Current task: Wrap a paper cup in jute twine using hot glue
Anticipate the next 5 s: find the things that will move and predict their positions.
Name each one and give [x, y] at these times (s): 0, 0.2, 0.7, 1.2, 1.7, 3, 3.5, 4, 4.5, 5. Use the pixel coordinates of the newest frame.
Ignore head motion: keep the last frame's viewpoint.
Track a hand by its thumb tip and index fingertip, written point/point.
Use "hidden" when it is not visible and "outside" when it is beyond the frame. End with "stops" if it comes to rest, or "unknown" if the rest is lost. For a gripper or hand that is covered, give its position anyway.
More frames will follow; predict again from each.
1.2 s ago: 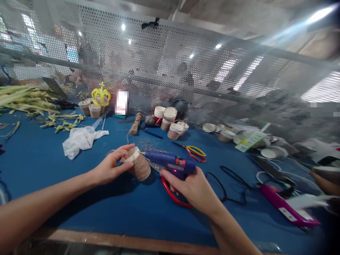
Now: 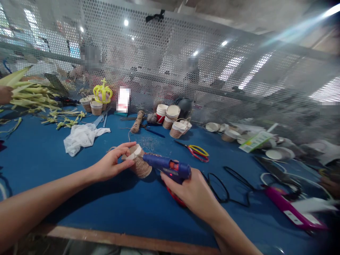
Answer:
blue hot glue gun: [170, 167] [172, 167] [171, 167] [174, 164] [171, 169] [174, 166] [168, 171] [174, 161] [169, 169] [174, 161]

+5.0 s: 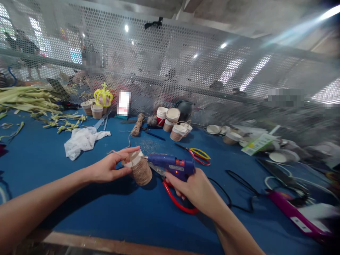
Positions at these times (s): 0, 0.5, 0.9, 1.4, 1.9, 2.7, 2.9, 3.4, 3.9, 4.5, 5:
twine-wrapped paper cup: [140, 169] [140, 169] [138, 171] [138, 174] [139, 178] [139, 185] [139, 186] [140, 191] [140, 186] [137, 183] [138, 186]
blue hot glue gun: [174, 165] [179, 150] [169, 149] [170, 152] stops
jute twine strand: [129, 140] [129, 140] [129, 140] [129, 147] [144, 146] [145, 148] [145, 148] [146, 149] [146, 149] [139, 152] [141, 152]
left hand: [133, 169]/[129, 171] [133, 168]/[127, 171] [132, 170]/[126, 172] [134, 171]/[130, 172] [135, 171]/[126, 173] [133, 172]/[128, 174] [131, 172]/[130, 173] [129, 174]/[129, 176] [131, 173]/[133, 171] [140, 178]/[137, 180] [140, 177]/[135, 179]
right hand: [165, 172]/[174, 186] [171, 155]/[174, 163] [165, 149]/[170, 155] [132, 156]/[133, 161] [154, 156]/[157, 160] [154, 162]/[157, 169] [154, 163]/[158, 170] [155, 167]/[161, 173] [154, 169]/[161, 173] [144, 174]/[150, 182] [146, 172]/[151, 176]

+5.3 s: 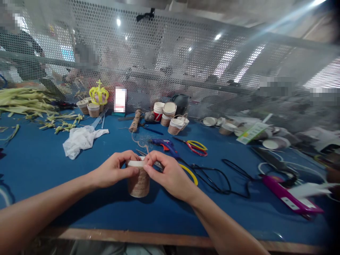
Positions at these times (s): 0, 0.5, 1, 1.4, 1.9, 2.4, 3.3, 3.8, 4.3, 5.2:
twine-wrapped paper cup: [139, 178] [136, 178] [137, 177] [136, 176] [134, 173] [138, 169] [141, 163] stops
blue hot glue gun: [167, 145] [167, 145] [167, 145] [167, 145] [168, 135] [169, 147] [171, 146] [173, 147] [169, 147] [175, 142]
translucent glue stick: [103, 121] [103, 121] [103, 121] [103, 121] [103, 121] [103, 121] [106, 114] [108, 117] [135, 121] [177, 199]
jute twine strand: [140, 145] [136, 146] [130, 146] [132, 140] stops
left hand: [138, 169]/[135, 171] [139, 173]/[137, 173] [136, 172]/[134, 174] [134, 171]/[126, 172] [127, 169]/[122, 170] [134, 164]/[127, 165] [109, 123]/[107, 120] [110, 118]/[112, 120] [142, 131]/[146, 133] [186, 204]/[169, 223]
right hand: [146, 165]/[152, 169] [144, 167]/[148, 172] [139, 158]/[133, 157] [165, 133]/[165, 139] [171, 145]/[171, 137] [168, 153]/[168, 150] [162, 155]/[162, 153] [163, 155]/[164, 155] [157, 153]/[157, 150] [164, 148]/[164, 142]

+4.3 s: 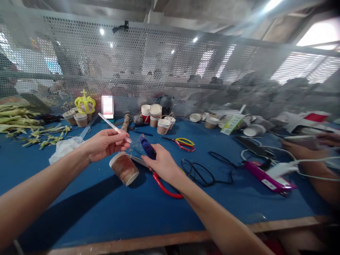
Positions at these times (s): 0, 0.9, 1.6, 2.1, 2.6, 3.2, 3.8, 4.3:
twine-wrapped paper cup: [124, 169] [124, 169] [124, 169] [124, 169] [124, 169] [127, 166] [126, 161] [130, 189]
blue hot glue gun: [148, 147] [151, 142] [150, 142] [146, 143] [147, 142] [145, 148] [141, 153] [135, 149]
translucent glue stick: [114, 127] [147, 195] [147, 194] [143, 199] [167, 187] [196, 151] [187, 159] [177, 158]
jute twine strand: [118, 145] [118, 145] [118, 145] [118, 145] [118, 145] [118, 145] [118, 145] [123, 153]
left hand: [125, 135]/[128, 137] [160, 199]/[149, 220] [161, 180]/[155, 193] [153, 165]/[149, 178] [152, 162]/[151, 178] [123, 167]/[121, 167] [120, 168]/[120, 172] [128, 184]/[131, 185]
right hand: [143, 155]/[144, 152] [149, 149]/[149, 143] [149, 150]/[148, 141] [149, 154]/[145, 140] [145, 152]/[146, 150] [148, 158]/[146, 158] [144, 161]/[150, 171] [140, 156]/[137, 156]

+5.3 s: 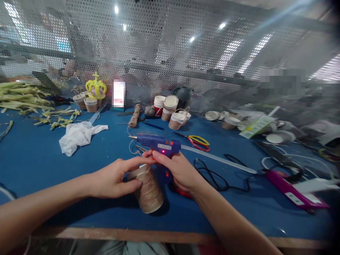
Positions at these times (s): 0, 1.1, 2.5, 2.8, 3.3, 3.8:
twine-wrapped paper cup: [146, 188] [138, 159] stops
blue hot glue gun: [160, 145] [167, 159] [165, 163] [168, 158] [168, 159] [167, 162]
translucent glue stick: [217, 159] [252, 181] [250, 187] [253, 181] stops
jute twine strand: [132, 147] [128, 133] stops
left hand: [142, 184]/[153, 166] [133, 160]/[133, 144] [133, 162]/[134, 145] stops
right hand: [152, 152]/[146, 153] [156, 167]/[168, 181] [156, 169]/[159, 173] [160, 162]/[162, 169] [158, 166]/[165, 177] [157, 168]/[165, 179]

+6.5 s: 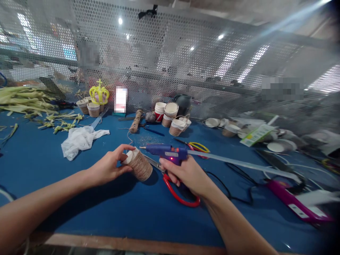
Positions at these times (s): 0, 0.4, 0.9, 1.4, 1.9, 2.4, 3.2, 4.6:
twine-wrapped paper cup: [139, 165] [138, 165] [139, 166] [140, 168] [139, 170] [142, 172] [144, 174] [137, 181]
blue hot glue gun: [169, 153] [170, 137] [158, 143] stops
translucent glue stick: [242, 164] [204, 143] [183, 145] stops
jute twine strand: [129, 139] [129, 139] [129, 139] [130, 140] [129, 138] [139, 141] stops
left hand: [131, 167]/[135, 150] [131, 167]/[135, 150] [131, 170]/[137, 147] [131, 172]/[141, 146] [131, 170]/[136, 140] [134, 172]/[138, 141] [134, 174]/[140, 144] [135, 180]/[128, 175]
right hand: [159, 160]/[166, 173] [164, 142]/[166, 145] [159, 144]/[160, 149] [135, 141]/[135, 146] [137, 146]/[134, 152] [144, 148]/[147, 153] [148, 148]/[149, 157] [144, 155]/[146, 161]

